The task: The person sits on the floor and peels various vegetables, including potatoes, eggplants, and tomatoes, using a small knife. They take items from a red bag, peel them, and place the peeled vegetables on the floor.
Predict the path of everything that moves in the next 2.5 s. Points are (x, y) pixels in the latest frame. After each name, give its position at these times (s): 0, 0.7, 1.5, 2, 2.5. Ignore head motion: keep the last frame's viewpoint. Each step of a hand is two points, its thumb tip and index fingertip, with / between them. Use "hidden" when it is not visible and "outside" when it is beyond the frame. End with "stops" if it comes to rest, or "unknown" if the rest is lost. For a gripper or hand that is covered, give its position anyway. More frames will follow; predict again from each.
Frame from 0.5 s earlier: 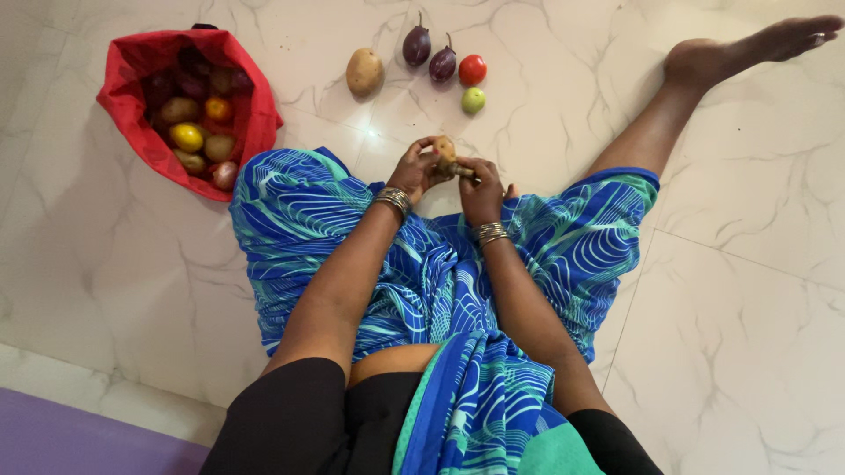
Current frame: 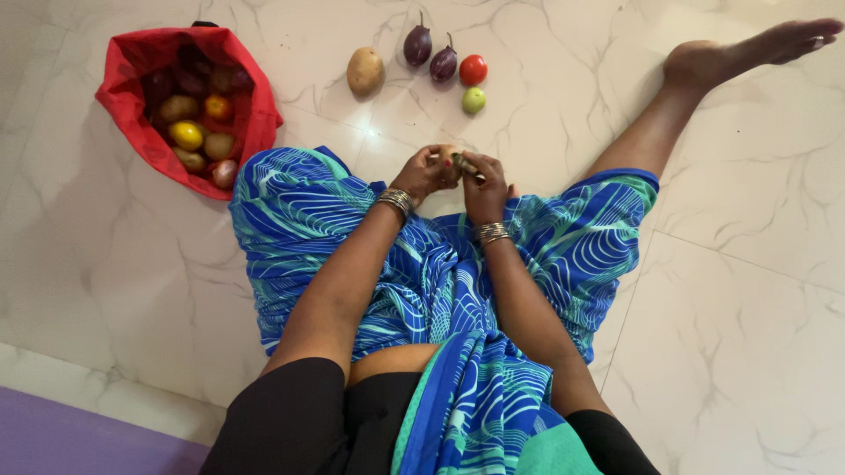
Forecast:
small brown potato: (446, 158) (456, 173) (461, 173) (457, 167) (471, 181)
left hand: (448, 159)/(448, 149) (460, 176)/(457, 163) (467, 152)/(466, 152) (452, 149)/(464, 140) (470, 160)/(477, 155)
right hand: (465, 171)/(467, 154) (477, 170)/(484, 148) (474, 175)/(484, 159) (475, 168)/(470, 148) (492, 175)/(490, 159)

